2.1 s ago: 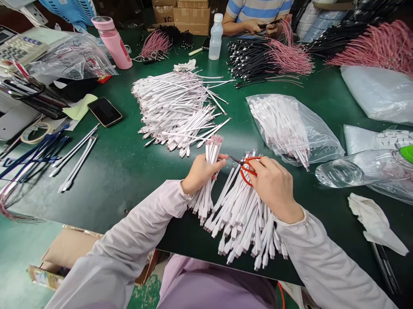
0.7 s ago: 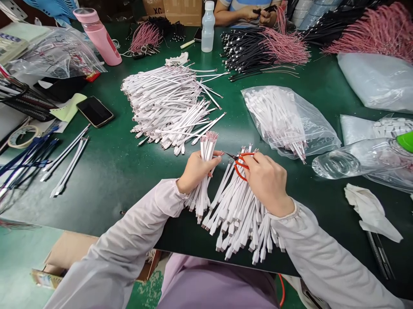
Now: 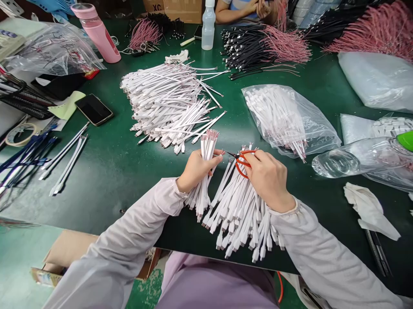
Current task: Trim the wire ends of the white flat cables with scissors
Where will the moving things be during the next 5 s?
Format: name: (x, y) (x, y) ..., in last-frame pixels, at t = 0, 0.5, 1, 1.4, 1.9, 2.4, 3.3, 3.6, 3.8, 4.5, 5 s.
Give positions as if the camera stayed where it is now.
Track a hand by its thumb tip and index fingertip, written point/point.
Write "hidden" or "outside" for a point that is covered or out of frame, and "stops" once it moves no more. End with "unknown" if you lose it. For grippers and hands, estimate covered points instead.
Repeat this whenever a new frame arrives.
red-handled scissors: (241, 159) (244, 156) (244, 157) (237, 174) (234, 174) (232, 174) (242, 158) (241, 158) (243, 157) (241, 157) (251, 155)
left hand: (223, 157)/(223, 156) (227, 158)/(226, 148) (226, 157)/(222, 151) (222, 155)/(221, 152) (222, 155)/(222, 152) (222, 157)/(223, 153) (227, 152)/(224, 154) (223, 155)/(223, 153) (223, 155)/(224, 152) (224, 154)/(223, 152) (225, 160)/(227, 157)
right hand: (248, 158)/(244, 158) (249, 158)/(246, 153) (249, 158)/(244, 154) (223, 179)/(231, 189) (218, 178)/(224, 186) (216, 175)/(220, 184) (248, 160)/(242, 155) (249, 158)/(245, 156) (249, 158)/(246, 159) (253, 157)/(245, 153) (250, 157)/(243, 154)

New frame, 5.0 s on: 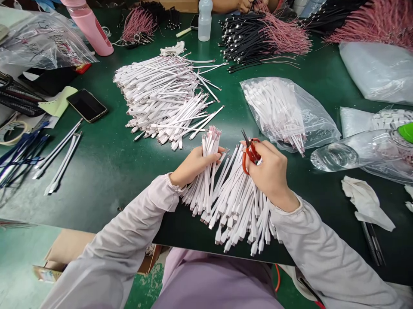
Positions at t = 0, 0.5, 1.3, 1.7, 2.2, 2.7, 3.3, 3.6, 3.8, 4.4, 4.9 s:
red-handled scissors: (250, 150) (258, 145) (255, 149) (258, 147) (248, 153) (259, 146) (245, 152) (243, 153) (245, 155) (255, 153) (252, 156)
left hand: (224, 156)/(225, 153) (231, 162)/(225, 161) (233, 155)/(223, 160) (230, 153)/(227, 159) (233, 157)/(224, 161) (234, 155)/(227, 166) (228, 152)/(224, 151) (227, 151)/(224, 152) (228, 153)/(225, 154) (231, 154)/(229, 156) (231, 155)/(220, 162)
right hand: (248, 153)/(241, 150) (243, 149)/(238, 137) (240, 152)/(235, 138) (244, 150)/(239, 144) (240, 153)/(233, 141) (238, 150)/(234, 145) (252, 156)/(246, 151) (251, 156)/(246, 151) (252, 158)/(245, 152) (245, 154)/(236, 143) (243, 155)/(235, 144)

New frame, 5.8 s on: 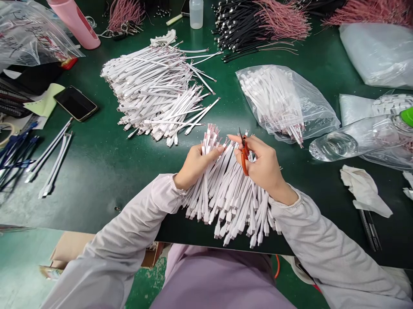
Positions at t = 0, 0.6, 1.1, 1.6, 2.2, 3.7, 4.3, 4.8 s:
red-handled scissors: (245, 151) (248, 148) (245, 150) (246, 148) (240, 151) (260, 137) (277, 127) (242, 150)
left hand: (229, 147)/(210, 158) (229, 151)/(226, 150) (228, 149)/(224, 155) (228, 161)/(221, 161) (231, 154)/(220, 157) (230, 151)/(224, 154) (232, 152)/(223, 157) (226, 149)/(222, 151)
right hand: (236, 150)/(227, 140) (239, 148)/(230, 140) (237, 151)/(227, 144) (236, 149)/(232, 148) (237, 152)/(227, 149) (248, 137)/(240, 133) (258, 120)/(257, 136) (235, 149)/(226, 146)

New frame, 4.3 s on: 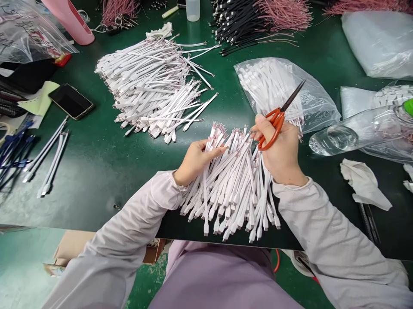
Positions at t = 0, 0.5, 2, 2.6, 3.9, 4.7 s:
red-handled scissors: (275, 121) (240, 145) (247, 141) (241, 144) (239, 150) (246, 144)
left hand: (230, 148)/(221, 153) (224, 144)/(220, 147) (224, 142)/(218, 146) (224, 143)/(214, 148) (221, 155)/(218, 148) (220, 143)/(223, 145)
right hand: (256, 115)/(255, 131) (233, 145)/(224, 141) (239, 139)/(230, 133) (237, 142)/(226, 138) (233, 146)/(224, 139) (236, 140)/(229, 136)

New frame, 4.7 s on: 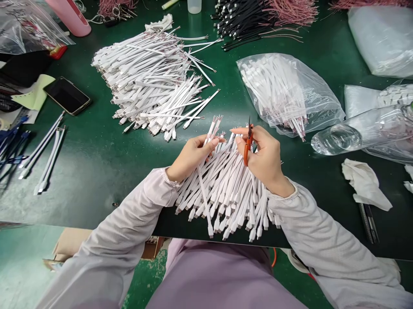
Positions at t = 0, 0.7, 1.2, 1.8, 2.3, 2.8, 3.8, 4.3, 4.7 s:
red-handled scissors: (248, 142) (236, 149) (238, 144) (237, 147) (237, 146) (208, 178) (243, 153) (258, 133) (260, 134)
small bunch of white flat cables: (202, 166) (199, 162) (199, 161) (201, 161) (201, 160) (200, 161) (204, 153) (209, 155) (209, 157)
left hand: (221, 141)/(225, 143) (216, 142)/(214, 142) (219, 134)/(217, 138) (222, 136)/(218, 139) (223, 136)/(220, 138) (214, 135)/(222, 133) (218, 146)/(216, 144) (228, 147)/(223, 150) (228, 149)/(225, 153)
right hand: (238, 138)/(231, 133) (230, 147)/(224, 146) (240, 149)/(235, 143) (237, 149)/(239, 154) (235, 147)/(242, 156) (196, 180)/(213, 181) (220, 153)/(230, 159) (245, 132)/(244, 110) (251, 130)/(245, 117)

